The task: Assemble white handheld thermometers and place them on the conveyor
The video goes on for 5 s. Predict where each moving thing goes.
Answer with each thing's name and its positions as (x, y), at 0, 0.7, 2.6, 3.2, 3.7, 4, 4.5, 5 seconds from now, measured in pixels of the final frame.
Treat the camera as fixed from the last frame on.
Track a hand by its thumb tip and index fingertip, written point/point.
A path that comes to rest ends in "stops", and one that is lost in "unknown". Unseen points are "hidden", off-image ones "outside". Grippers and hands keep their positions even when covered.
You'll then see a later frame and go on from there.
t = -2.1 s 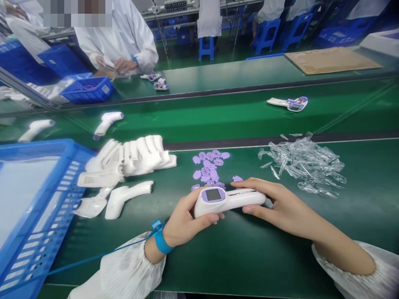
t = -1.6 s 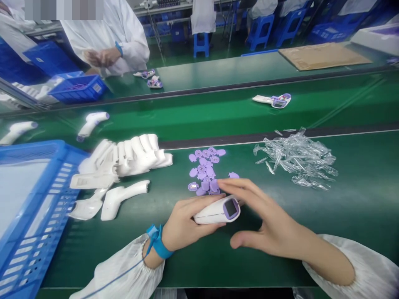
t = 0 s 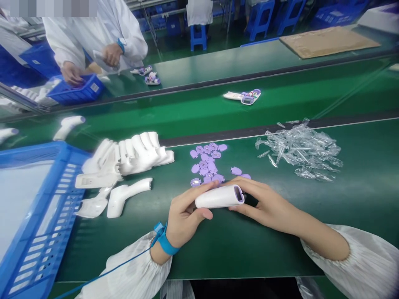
white and purple thermometer: (219, 197) (218, 199) (205, 175) (206, 190) (207, 199) (213, 197) (209, 200) (213, 209)
purple battery cap: hidden hidden hidden hidden hidden (229, 173) (215, 201) (220, 206)
left hand: (214, 216)/(215, 183) (213, 218)/(215, 188) (230, 188)/(222, 169) unknown
right hand: (229, 213)/(220, 191) (222, 209)/(217, 195) (284, 188)/(233, 170) (217, 177)/(215, 177) (224, 163)/(214, 163) (229, 180)/(208, 165) (225, 202)/(207, 194) (215, 218)/(211, 213)

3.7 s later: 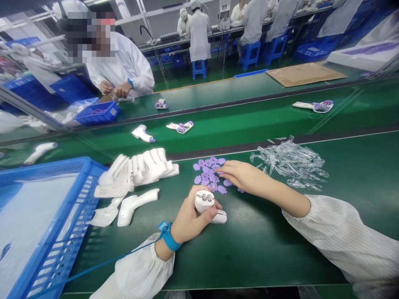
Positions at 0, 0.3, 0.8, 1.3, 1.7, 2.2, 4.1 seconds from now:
white and purple thermometer: (208, 205) (212, 203) (210, 206) (212, 212) (211, 193) (216, 194) (223, 194)
purple battery cap: hidden (224, 181) (214, 202) (218, 207) (232, 184) hidden (251, 211)
left hand: (219, 209)/(212, 195) (221, 210)/(221, 200) (223, 216)/(220, 199) (224, 222)/(223, 213) (215, 208)/(212, 191) (208, 200)/(211, 192) (206, 198)/(211, 192)
right hand: (221, 174)/(214, 175) (225, 186)/(208, 175) (221, 202)/(207, 197) (214, 216)/(211, 213) (219, 194)/(221, 190) (214, 197)/(212, 194) (217, 194)/(224, 211)

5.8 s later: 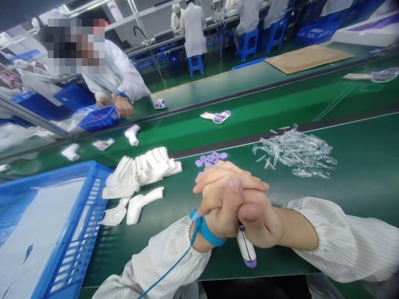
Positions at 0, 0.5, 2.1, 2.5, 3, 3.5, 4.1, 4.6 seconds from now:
white and purple thermometer: (246, 243) (229, 219) (226, 204) (253, 180) hidden (195, 124) (215, 104) (198, 118)
purple battery cap: (251, 262) (234, 262) (229, 234) (247, 209) hidden (231, 150) (228, 122) (204, 128)
open thermometer body with purple display: (373, 76) (373, 76) (373, 76) (373, 76) (373, 76) (373, 76) (373, 76) (292, 81)
left hand: (227, 173)/(241, 162) (199, 146)/(196, 127) (200, 147)/(209, 131) (200, 147)/(216, 151) (261, 182)/(258, 173) (202, 133)/(201, 137) (245, 206)/(253, 211) (252, 222)/(262, 226)

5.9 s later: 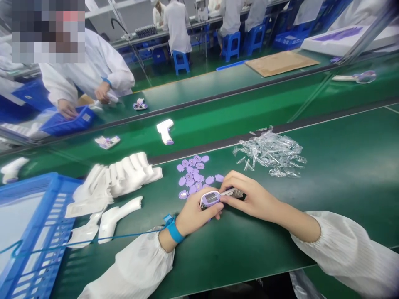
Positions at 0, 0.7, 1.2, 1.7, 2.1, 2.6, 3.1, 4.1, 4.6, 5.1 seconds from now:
open thermometer body with purple display: (217, 198) (218, 202) (223, 203) (223, 202) (224, 204) (224, 204) (223, 204) (226, 219) (221, 232) (199, 199)
white thermometer half shell: (116, 216) (116, 216) (116, 216) (116, 216) (116, 216) (116, 216) (116, 216) (116, 216) (118, 215) (199, 165)
clear plastic film: hidden hidden (268, 146) (271, 141) (270, 143) (274, 140) (281, 136) hidden hidden hidden
left hand: (225, 204)/(221, 198) (227, 209)/(223, 206) (226, 210)/(225, 206) (226, 211)/(225, 207) (226, 211)/(225, 208) (227, 210)/(225, 209) (227, 210)/(225, 209) (232, 227)/(228, 214) (227, 207)/(226, 208) (194, 173)/(215, 177)
right hand: (221, 199)/(219, 194) (225, 198)/(226, 202) (267, 144)/(271, 150) (272, 144)/(269, 142) (270, 139)/(274, 144) (274, 139)/(279, 136) (280, 137)/(279, 138) (197, 186)/(195, 190) (140, 212)/(139, 204) (217, 170)/(207, 158)

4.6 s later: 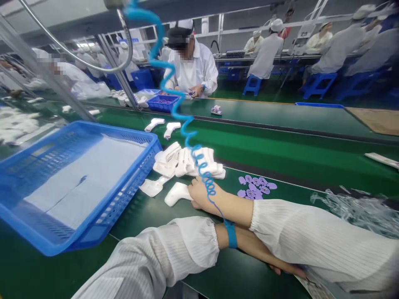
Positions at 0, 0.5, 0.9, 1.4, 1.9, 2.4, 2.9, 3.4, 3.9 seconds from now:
open thermometer body with purple display: (312, 287) (281, 230) (283, 233) (290, 231) (296, 233) (303, 240) (316, 247) (316, 244) (311, 238)
white thermometer half shell: (181, 193) (298, 197) (297, 226) (303, 238) (308, 239) (315, 248) (330, 254) (330, 251) (325, 247)
left hand: (309, 260)/(298, 259) (271, 199)/(284, 215) (275, 204)/(282, 215) (301, 240)/(283, 223) (299, 247)/(287, 222) (314, 266)/(305, 231) (320, 271)/(329, 242) (321, 267)/(323, 237) (311, 256)/(312, 234)
right hand: (193, 201)/(194, 193) (311, 213)/(297, 193) (318, 242)/(300, 217) (312, 251)/(294, 223) (314, 250)/(301, 227) (319, 263)/(313, 234) (321, 266)/(324, 246) (325, 261)/(325, 241) (321, 263)/(318, 234)

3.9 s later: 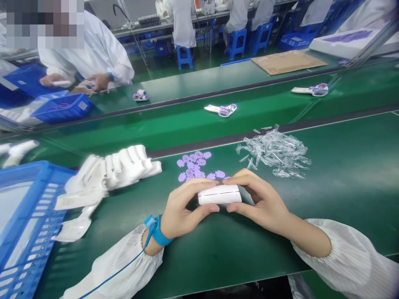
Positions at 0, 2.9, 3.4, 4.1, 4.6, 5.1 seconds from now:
open thermometer body with purple display: (219, 192) (187, 176) (173, 161) (197, 161) (195, 169) (196, 166)
white thermometer half shell: (219, 199) (179, 173) (168, 163) (192, 164) (192, 173) (193, 172)
purple battery cap: hidden hidden hidden (214, 147) (201, 163) (205, 162)
left hand: (220, 208)/(219, 188) (180, 154)/(196, 149) (187, 154)/(171, 144) (208, 164)/(200, 153) (212, 173)/(210, 160) (209, 173)/(208, 161)
right hand: (228, 209)/(224, 185) (198, 166)/(168, 116) (218, 173)/(218, 171) (207, 153)/(208, 142) (197, 167)/(194, 164) (193, 167)/(191, 163)

